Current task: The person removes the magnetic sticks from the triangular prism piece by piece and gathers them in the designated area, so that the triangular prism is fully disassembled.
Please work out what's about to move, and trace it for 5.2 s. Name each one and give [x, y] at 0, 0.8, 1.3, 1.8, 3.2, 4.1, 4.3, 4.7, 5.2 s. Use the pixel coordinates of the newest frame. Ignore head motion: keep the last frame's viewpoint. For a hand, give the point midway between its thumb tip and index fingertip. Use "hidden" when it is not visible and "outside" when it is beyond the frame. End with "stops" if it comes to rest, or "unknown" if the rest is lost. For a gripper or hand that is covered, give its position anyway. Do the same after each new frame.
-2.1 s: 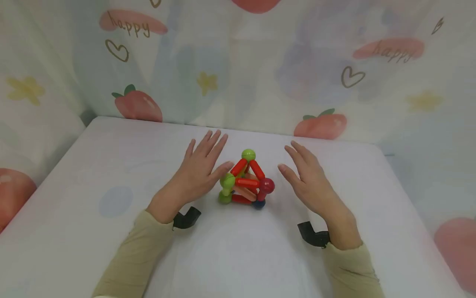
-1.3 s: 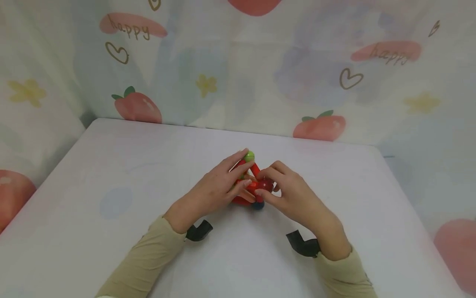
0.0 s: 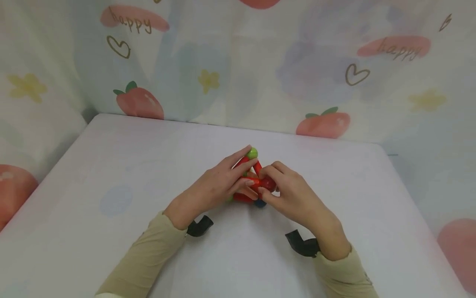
dark red magnetic ball: [268, 184] [270, 180] [274, 181] [270, 181] [292, 170] [289, 159] stops
left hand: [262, 173] [262, 174] [262, 174] [264, 180] [259, 185] [258, 182] [262, 179] [267, 171] [266, 171]
right hand: [268, 187] [270, 182] [274, 183] [269, 184] [293, 171] [293, 161] stops

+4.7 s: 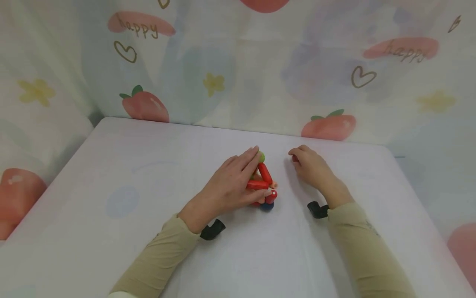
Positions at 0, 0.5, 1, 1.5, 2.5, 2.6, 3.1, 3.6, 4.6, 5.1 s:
short red magnetic stick: [266, 174] [266, 174] [266, 174] [266, 174] [263, 170] [266, 170] [271, 167] [280, 163] [301, 167] [298, 175]
right hand: [299, 160] [298, 160] [299, 161] [295, 158] [269, 170] [270, 169] [273, 167] [283, 163] [305, 167] [301, 175]

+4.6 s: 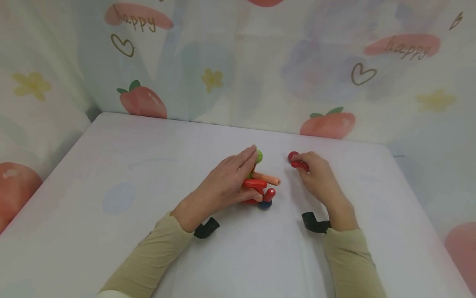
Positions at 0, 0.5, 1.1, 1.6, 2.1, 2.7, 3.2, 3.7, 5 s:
short red magnetic stick: [255, 184] [255, 184] [255, 184] [255, 184] [255, 184] [255, 184] [255, 183] [255, 184] [300, 164]
right hand: [303, 165] [299, 173] [308, 172] [308, 169] [295, 164] [261, 186] [255, 186] [255, 186] [302, 165]

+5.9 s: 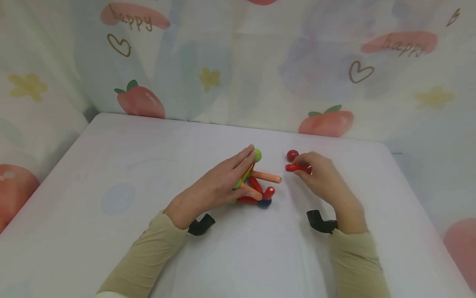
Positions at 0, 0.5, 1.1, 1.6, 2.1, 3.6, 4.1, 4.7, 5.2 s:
short red magnetic stick: [300, 167] [296, 174] [294, 176] [295, 174] hidden hidden hidden [295, 173] [295, 173]
short red magnetic stick: [269, 194] [269, 194] [269, 194] [269, 194] [269, 194] [269, 190] [273, 191] [276, 190] [277, 190]
right hand: [302, 168] [299, 174] [300, 176] [305, 173] [291, 181] [277, 192] [279, 193] stops

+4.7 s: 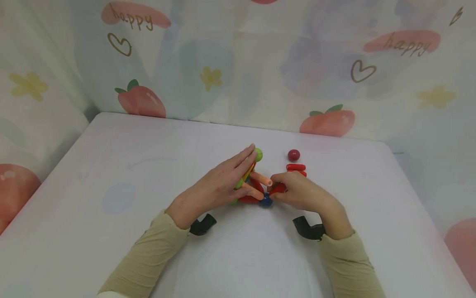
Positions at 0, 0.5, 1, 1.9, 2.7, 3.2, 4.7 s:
short red magnetic stick: [277, 190] [279, 190] [297, 174] [295, 176] [295, 179] stops
right hand: [278, 195] [282, 194] [300, 179] [299, 176] [302, 176] [282, 177] [264, 179]

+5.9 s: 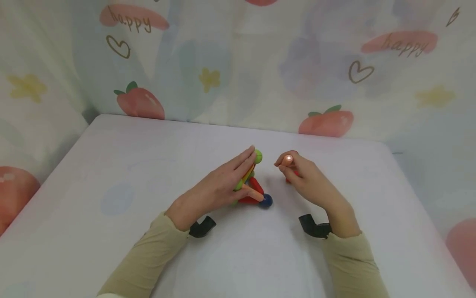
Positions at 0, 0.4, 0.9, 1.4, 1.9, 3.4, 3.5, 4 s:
long peach magnetic stick: [287, 161] [298, 156] [323, 159] [324, 167] [323, 174] stops
right hand: [287, 167] [302, 157] [324, 157] [327, 168] [324, 172] [265, 189] [261, 192] [255, 196]

